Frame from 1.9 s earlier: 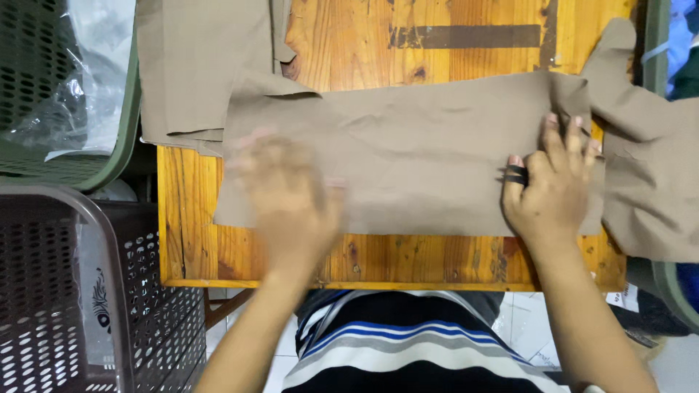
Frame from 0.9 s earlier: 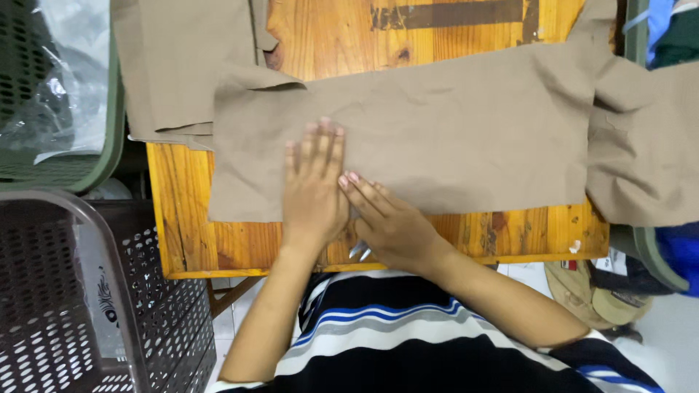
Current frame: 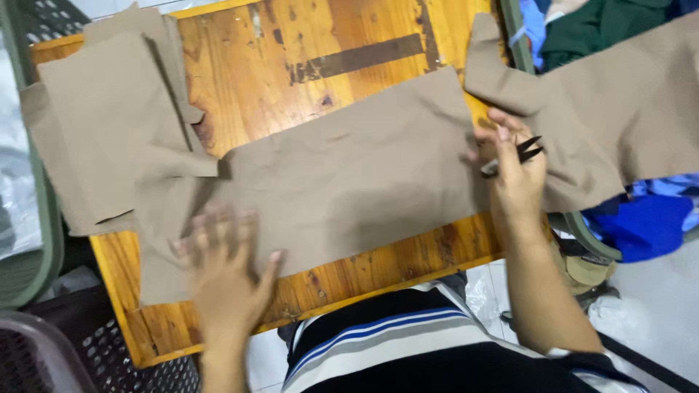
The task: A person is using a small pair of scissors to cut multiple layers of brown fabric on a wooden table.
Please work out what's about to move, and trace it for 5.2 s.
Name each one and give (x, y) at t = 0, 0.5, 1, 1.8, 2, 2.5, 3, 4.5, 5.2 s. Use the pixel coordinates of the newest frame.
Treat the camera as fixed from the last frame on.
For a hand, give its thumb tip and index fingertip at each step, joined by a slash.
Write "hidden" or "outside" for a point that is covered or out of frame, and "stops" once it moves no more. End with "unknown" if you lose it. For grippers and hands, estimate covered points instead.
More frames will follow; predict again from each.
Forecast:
small black and silver thread scissors: (513, 157) (492, 152) (224, 153) (245, 224) (232, 235) (241, 274) (244, 313) hidden (357, 207)
long tapered brown fabric panel: (322, 188) (344, 195) (328, 219) (320, 210) (317, 212) (302, 222) (305, 221) (311, 221) (315, 220)
left hand: (277, 255)/(248, 211) (201, 264)/(156, 247) (188, 235)/(167, 233) (178, 247)/(162, 240) (176, 246)/(166, 246) (170, 250)/(165, 241) (160, 245)/(160, 231) (217, 256)/(177, 222) (191, 261)/(170, 263)
right hand: (496, 134)/(493, 119) (468, 161)/(497, 151) (200, 167)/(218, 167) (224, 246)/(216, 217) (224, 245)/(212, 234) (214, 287)/(207, 259) (235, 304)/(224, 309) (272, 151)/(241, 147) (349, 199)/(332, 191)

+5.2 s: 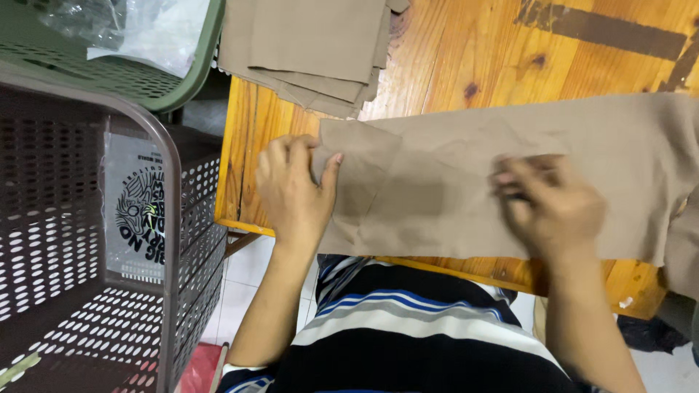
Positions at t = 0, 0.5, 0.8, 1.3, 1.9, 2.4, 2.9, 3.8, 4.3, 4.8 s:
small black and silver thread scissors: (511, 190) (625, 199) (623, 201) (621, 208) (497, 208) (643, 166) (583, 176) (618, 178) stops
long tapered brown fabric panel: (489, 183) (504, 181) (484, 183) (542, 182) (529, 178) (562, 159) (567, 151) stops
left hand: (338, 156)/(315, 146) (323, 179)/(312, 189) (290, 181)/(254, 161) (547, 220)/(562, 154) (436, 182)/(432, 138) (456, 164)/(463, 113) (470, 224)/(475, 157) (459, 203)/(474, 152) (464, 204)/(480, 154) (465, 205)/(480, 154)
right hand: (512, 179)/(506, 162) (632, 181)/(638, 171) (632, 184)/(651, 173) (637, 196)/(653, 184) (492, 214)/(513, 197) (628, 168)/(685, 161) (595, 196)/(618, 182) (542, 266)/(579, 243) (598, 298)/(661, 282) (558, 284)/(608, 261)

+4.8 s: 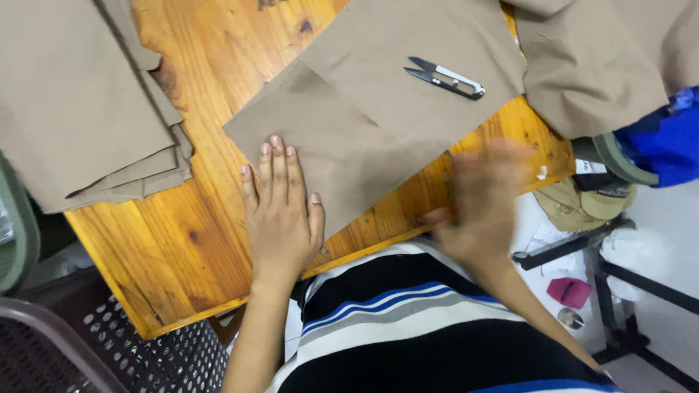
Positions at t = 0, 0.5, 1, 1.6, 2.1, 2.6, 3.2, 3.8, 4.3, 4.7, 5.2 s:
small black and silver thread scissors: (446, 79) (446, 79) (446, 79) (426, 60) (432, 153) (433, 145) (433, 141) (439, 139) (433, 143) (433, 144) (428, 146)
left hand: (314, 196)/(290, 147) (316, 194)/(293, 147) (378, 181)/(398, 139) (376, 151)/(396, 108) (389, 151)/(411, 121) stops
right hand: (433, 213)/(452, 169) (404, 219)/(412, 170) (428, 173)/(434, 166) (433, 71)/(440, 55) (427, 154)/(419, 149) (411, 160)/(413, 154) (399, 156)/(409, 159) (403, 152)/(413, 153) (398, 157)/(408, 155) (396, 157)/(406, 159) (391, 162)/(401, 161)

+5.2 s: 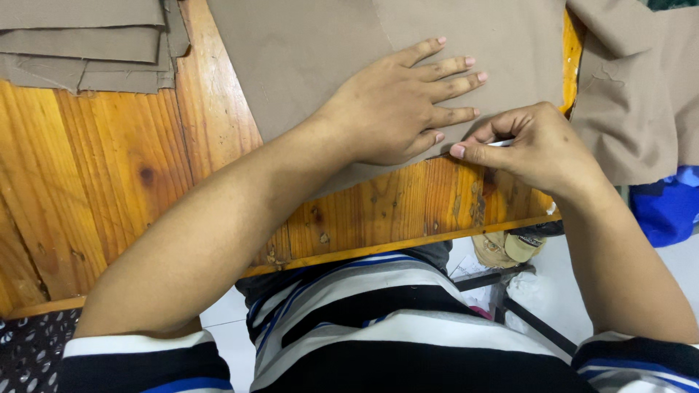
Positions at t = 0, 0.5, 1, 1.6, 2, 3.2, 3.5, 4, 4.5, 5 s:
small black and silver thread scissors: (478, 148) (479, 150) (471, 152) (468, 148) (463, 155) (453, 149) (450, 149) (443, 152) (445, 158) (429, 156)
right hand: (451, 152)/(459, 154) (459, 150)/(467, 155) (450, 154)/(459, 159) (452, 146)/(462, 156) (462, 167)/(458, 134) (453, 155)/(449, 137) (449, 159)/(449, 134) (443, 159)/(443, 140) (444, 164)/(442, 148) (431, 164)/(431, 147)

